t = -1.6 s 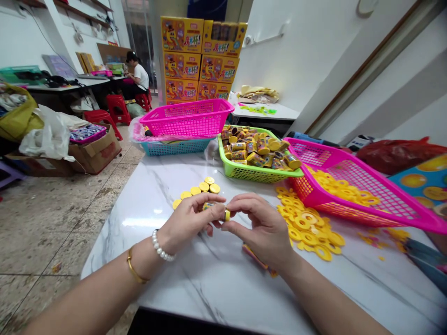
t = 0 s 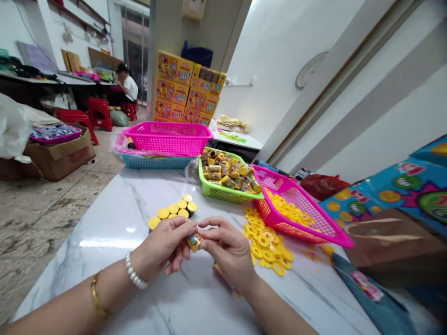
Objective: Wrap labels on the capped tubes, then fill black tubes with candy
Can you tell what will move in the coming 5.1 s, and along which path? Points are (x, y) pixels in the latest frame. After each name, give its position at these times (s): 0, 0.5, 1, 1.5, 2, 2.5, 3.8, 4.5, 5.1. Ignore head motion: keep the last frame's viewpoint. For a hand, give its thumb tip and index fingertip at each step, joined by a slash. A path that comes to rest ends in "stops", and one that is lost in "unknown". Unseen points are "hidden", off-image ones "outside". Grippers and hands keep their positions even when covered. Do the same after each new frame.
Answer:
labeled tube with yellow cap: (195, 242) (215, 178) hidden hidden hidden hidden hidden hidden hidden
colorful printed label sleeve: hidden hidden (219, 259) (212, 239) (198, 229) (200, 231) (208, 234) (201, 231) (192, 223)
left hand: (204, 220)/(195, 236) (200, 218)/(198, 228) (206, 237)/(200, 247) (211, 243)/(205, 245) (204, 228)/(196, 231) (204, 232)/(199, 229) (203, 225)/(195, 230) (199, 231)/(199, 232) (197, 219)/(191, 224)
right hand: (202, 242)/(201, 233) (218, 182)/(218, 174) (221, 259)/(220, 256) (217, 236)/(217, 238) (204, 233)/(199, 239) (205, 233)/(209, 222) (215, 231)/(213, 244) (203, 233)/(206, 250) (196, 216)/(197, 204)

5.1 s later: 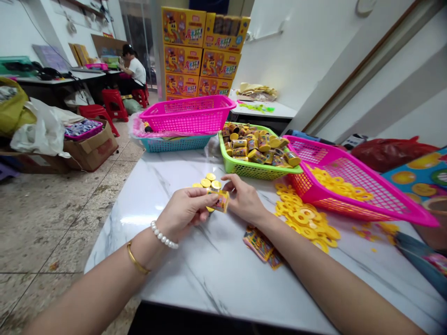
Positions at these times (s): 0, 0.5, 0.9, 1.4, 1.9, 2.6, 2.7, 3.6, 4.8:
black tube with yellow cap: (216, 186) (224, 187) (227, 183) (228, 190) (235, 196) (226, 199) (225, 200) (228, 201) (224, 213)
colorful printed label sleeve: (220, 201) (212, 192) (209, 187) (213, 191) (222, 196) (219, 198) (219, 200) (224, 199) (222, 208)
left hand: (225, 196)/(218, 202) (216, 184)/(211, 195) (211, 183)/(209, 187) (213, 185)/(213, 193) (227, 194)/(217, 183) (229, 203)/(226, 196) (229, 207)/(228, 195) (230, 204)/(226, 195) (233, 200)/(224, 216)
right hand: (221, 195)/(221, 184) (220, 188)/(224, 182) (235, 185)/(229, 179) (224, 192)/(232, 188) (234, 204)/(237, 186) (233, 206)/(232, 197) (231, 207)/(230, 197) (230, 202)/(230, 200) (232, 223)/(235, 219)

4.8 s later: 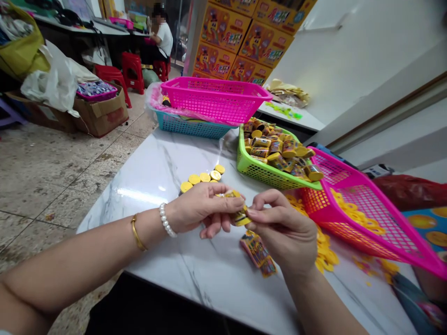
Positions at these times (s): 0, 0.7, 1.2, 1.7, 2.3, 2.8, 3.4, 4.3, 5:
black tube with yellow cap: (237, 210) (233, 197) (236, 199) (232, 200) (235, 201) (234, 196) (237, 199) (237, 203) (247, 199)
colorful printed label sleeve: (235, 205) (229, 193) (233, 197) (229, 197) (231, 198) (230, 193) (231, 197) (234, 202) (243, 197)
left hand: (256, 199)/(235, 213) (247, 196)/(231, 196) (248, 217)/(247, 184) (235, 199)/(232, 196) (244, 199)/(236, 194) (236, 196)/(229, 195) (244, 199)/(236, 195) (240, 190)/(221, 190) (244, 202)/(230, 177)
right hand: (241, 222)/(248, 220) (233, 211)/(245, 200) (243, 205)/(238, 198) (239, 204)/(236, 200) (242, 206)/(237, 203) (241, 205)/(236, 195) (241, 209)/(244, 194) (244, 205)/(243, 202) (249, 203)/(254, 197)

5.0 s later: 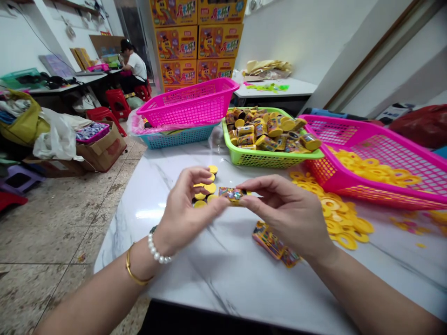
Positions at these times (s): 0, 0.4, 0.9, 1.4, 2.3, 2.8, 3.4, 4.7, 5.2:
black tube with yellow cap: (236, 196) (230, 197) (229, 199) (227, 198) (228, 199) (228, 202) (225, 211) (226, 206) (233, 191)
colorful printed label sleeve: (232, 195) (225, 197) (224, 198) (222, 197) (225, 198) (223, 200) (222, 209) (224, 204) (229, 188)
left hand: (230, 201)/(213, 180) (231, 208)/(227, 191) (235, 207)/(229, 195) (231, 197)/(223, 194) (231, 196)/(224, 200) (228, 194)/(217, 206) (232, 186)/(226, 219) (227, 182)/(224, 211) (237, 204)/(215, 182)
right hand: (238, 199)/(243, 191) (240, 199)/(236, 186) (235, 211)/(238, 196) (236, 207)/(234, 196) (233, 201)/(225, 187) (229, 209)/(229, 200) (230, 221)/(229, 204) (240, 208)/(238, 210) (244, 202)/(244, 192)

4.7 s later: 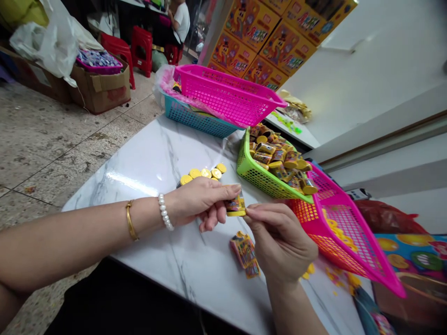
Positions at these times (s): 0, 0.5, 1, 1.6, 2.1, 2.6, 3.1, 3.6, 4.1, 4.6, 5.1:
black tube with yellow cap: (235, 205) (247, 194) (249, 192) (242, 202) (240, 203) (235, 207) (240, 209) (237, 206) (248, 201) (249, 194) (253, 194)
colorful printed label sleeve: (235, 202) (245, 190) (249, 186) (240, 197) (236, 197) (227, 195) (236, 205) (230, 201) (243, 194) (245, 189) (249, 189)
left hand: (252, 184)/(232, 208) (254, 209)/(237, 179) (244, 199)/(253, 199) (249, 195)/(234, 189) (241, 187)/(227, 193) (241, 200)/(223, 193) (244, 196)/(225, 199) (229, 210)/(221, 199) (238, 205)/(250, 204) (236, 208)/(257, 202) (234, 212)/(268, 207)
right hand: (245, 212)/(247, 214) (252, 208)/(261, 200) (248, 207)/(253, 206) (247, 213)/(250, 208) (233, 211)/(243, 198) (235, 214)/(238, 201) (237, 215)/(242, 202) (235, 215)/(239, 202) (243, 208)/(248, 197) (245, 205)/(253, 194) (248, 205)/(257, 194)

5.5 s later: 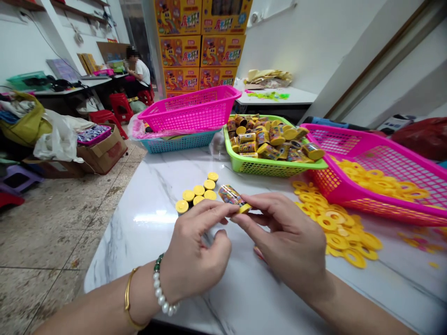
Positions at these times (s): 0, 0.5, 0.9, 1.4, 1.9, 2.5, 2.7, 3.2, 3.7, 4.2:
black tube with yellow cap: (237, 200) (230, 211) (230, 213) (232, 214) (230, 214) (247, 214) (235, 231) (236, 230) (232, 237) (232, 237)
colorful printed label sleeve: (231, 196) (224, 206) (220, 208) (222, 211) (215, 208) (209, 198) (216, 201) (222, 206) (228, 220) (228, 226)
left hand: (222, 231)/(250, 213) (219, 201)/(208, 196) (222, 201)/(209, 209) (227, 207)/(211, 191) (228, 210)/(219, 200) (212, 189)/(202, 192) (215, 193)/(205, 195) (218, 199)/(208, 192) (235, 217)/(220, 203) (235, 217)/(209, 217)
right hand: (237, 212)/(238, 202) (233, 219)/(231, 204) (232, 220)/(226, 204) (231, 221)/(234, 196) (233, 221)/(229, 202) (252, 218)/(238, 208) (244, 232)/(226, 230) (229, 228)/(225, 233) (241, 207)/(237, 194) (243, 219)/(231, 224)

